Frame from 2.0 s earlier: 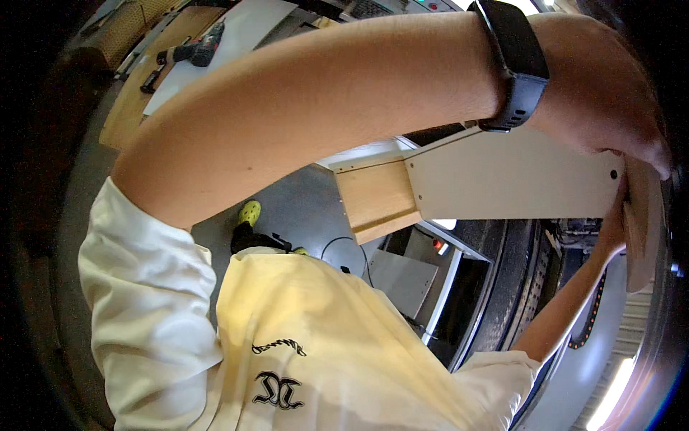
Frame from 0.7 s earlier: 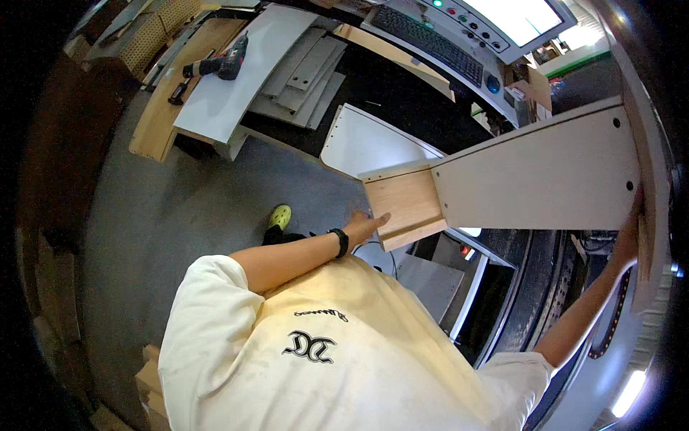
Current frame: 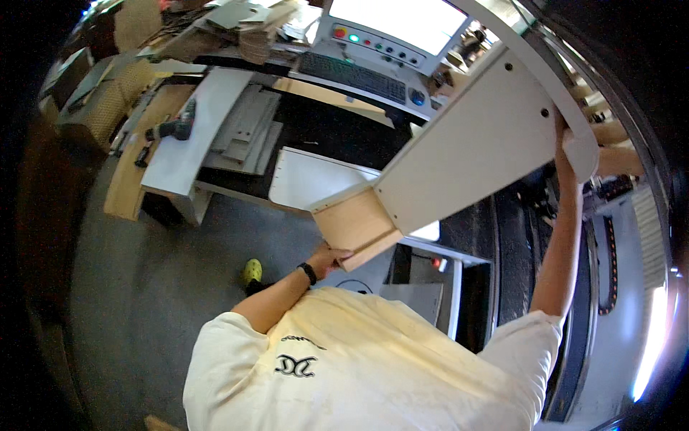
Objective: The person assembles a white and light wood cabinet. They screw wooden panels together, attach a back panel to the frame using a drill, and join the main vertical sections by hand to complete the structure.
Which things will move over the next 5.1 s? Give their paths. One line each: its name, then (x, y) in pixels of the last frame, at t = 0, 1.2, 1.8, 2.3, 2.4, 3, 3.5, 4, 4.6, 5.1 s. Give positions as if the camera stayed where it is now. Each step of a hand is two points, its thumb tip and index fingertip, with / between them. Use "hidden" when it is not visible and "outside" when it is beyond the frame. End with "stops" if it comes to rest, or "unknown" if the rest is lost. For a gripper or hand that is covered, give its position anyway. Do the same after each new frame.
white shelf with attached wooden side panel: (452, 162) (431, 180) (446, 163) (429, 157) (415, 149) (424, 138) (479, 120) (496, 117) (486, 114) (481, 134)
light wood side panel with white edge: (544, 75) (528, 85) (589, 85) (595, 177) (586, 190) (555, 206) (558, 196) (554, 192) (549, 197) (549, 187)
left hand: (349, 254)/(346, 243) (353, 250)/(344, 244) (345, 252)/(338, 247) (330, 246)/(325, 240) (318, 243)/(314, 236) (300, 191)/(298, 182) (346, 103)/(344, 103) (417, 57)/(404, 59) (451, 39)/(432, 34) (472, 38)/(454, 33)
right hand: (560, 118)/(567, 100) (558, 124)/(567, 103) (605, 137)/(617, 122) (596, 196)/(606, 196) (588, 207)/(597, 208) (555, 219)/(561, 223) (553, 206)/(558, 211) (557, 201)/(561, 204) (554, 204)/(558, 209) (547, 195)/(549, 199)

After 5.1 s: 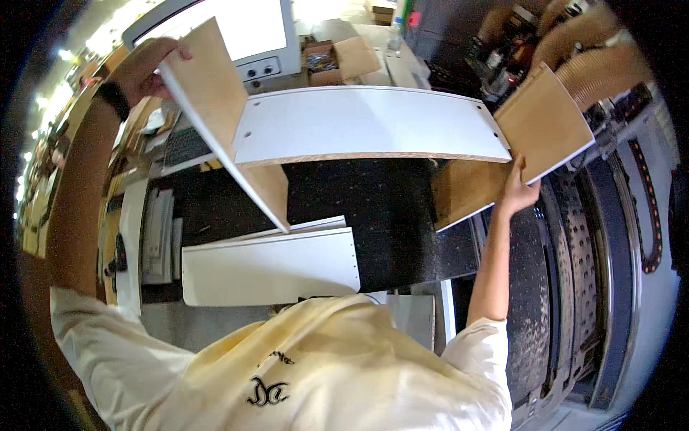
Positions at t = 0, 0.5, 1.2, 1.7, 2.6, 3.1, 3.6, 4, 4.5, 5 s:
white shelf with attached wooden side panel: (350, 124) (356, 128) (338, 128) (356, 128) (396, 131) stops
light wood side panel with white edge: (522, 140) (531, 139) (522, 140) (524, 139) (544, 141) (530, 134) stops
left hand: (186, 45)/(185, 52) (167, 56)/(170, 56) (170, 85)/(162, 47) (400, 194)/(393, 154) (374, 149)/(385, 156) (377, 157)/(385, 160) (378, 157)/(387, 161) (381, 157)/(387, 160) (375, 157)/(384, 161) (372, 155)/(382, 159)
right hand: (522, 156)/(529, 160) (532, 159)/(539, 153) (519, 158)/(531, 153) (521, 167)/(531, 161) (537, 159)/(548, 156) (522, 152)/(538, 148) (523, 154)/(537, 150) (530, 155)/(542, 151) stops

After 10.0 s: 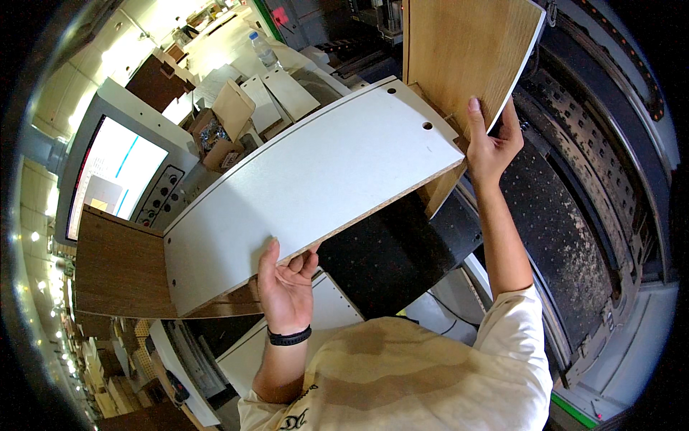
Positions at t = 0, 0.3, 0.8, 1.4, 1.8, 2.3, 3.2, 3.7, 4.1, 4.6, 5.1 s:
white shelf with attached wooden side panel: (295, 190) (294, 190) (295, 188) (296, 190) (299, 190) (300, 196) (272, 197) (282, 181) (289, 188) (290, 180) (281, 190)
light wood side panel with white edge: (461, 75) (461, 73) (463, 74) (460, 79) (455, 79) (463, 94) (468, 82) (480, 86) stops
left hand: (266, 244)/(285, 235) (267, 244)/(285, 235) (266, 244)/(283, 234) (269, 244)/(287, 235) (273, 243)/(292, 233) (283, 244)/(305, 235) (270, 298)/(230, 293) (263, 287)/(237, 278) (267, 288)/(242, 281) (266, 285)/(239, 278) (263, 290)/(244, 282)
right hand: (474, 101)/(492, 83) (474, 98)/(491, 79) (476, 101)/(496, 82) (476, 105)/(496, 84) (474, 102)/(489, 82) (473, 125)/(477, 107) (489, 120)/(492, 101) (489, 122)/(494, 104) (486, 123)/(498, 101) (492, 123)/(501, 102) (480, 145)/(488, 124)

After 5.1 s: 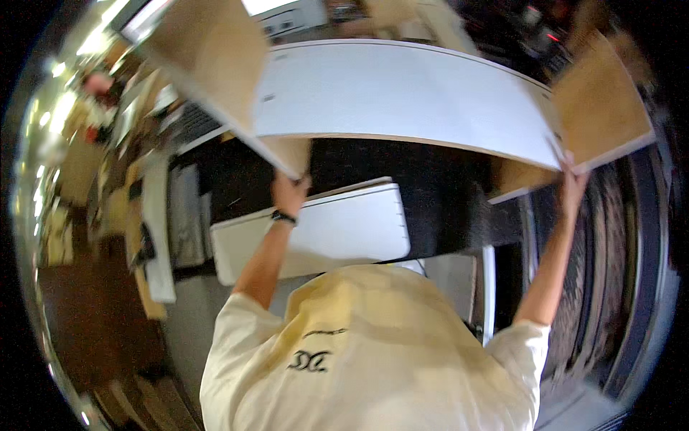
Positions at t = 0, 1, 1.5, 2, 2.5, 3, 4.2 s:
light wood side panel with white edge: (581, 124) (572, 136) (536, 163) (537, 166) (539, 162) (569, 137) (569, 137)
small black screwdriver: (233, 205) (233, 205) (233, 205) (233, 205) (233, 205) (233, 205) (203, 222)
left hand: (307, 177)/(291, 162) (306, 178)/(284, 160) (304, 175)/(280, 154) (306, 175)/(286, 156) (307, 165)/(283, 152) (303, 194)/(267, 171) (210, 221)/(205, 213)
right hand: (562, 160)/(570, 152) (537, 166)/(546, 156) (524, 171)/(532, 162) (528, 173)/(538, 163) (531, 173)/(544, 162) (527, 196)/(550, 181) (441, 234)/(465, 226)

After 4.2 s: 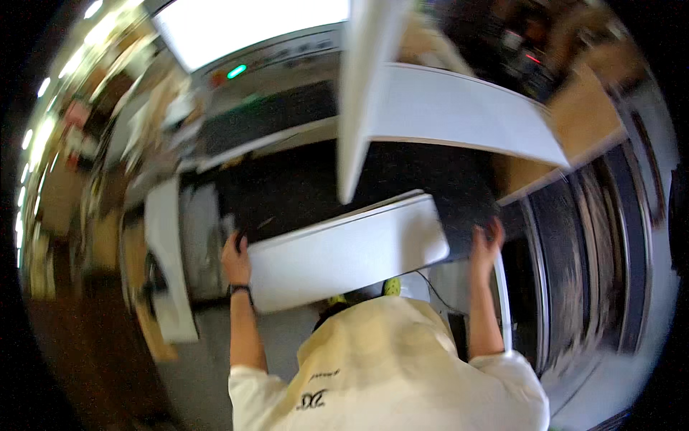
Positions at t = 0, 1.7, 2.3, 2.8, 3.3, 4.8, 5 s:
small black screwdriver: (238, 240) (312, 260) (285, 237) (275, 216) (280, 204) stops
left hand: (244, 239)/(237, 232) (318, 254)/(311, 251) (288, 243)/(281, 236) (274, 222)/(269, 214) (254, 272)/(238, 271) (256, 294)/(242, 297) (252, 291)/(244, 292)
right hand: (479, 230)/(495, 221) (432, 204)/(432, 193) (437, 221)/(437, 208) (449, 234)/(451, 221) (434, 247)/(446, 227) (439, 234)/(450, 229) (436, 233)/(441, 233)

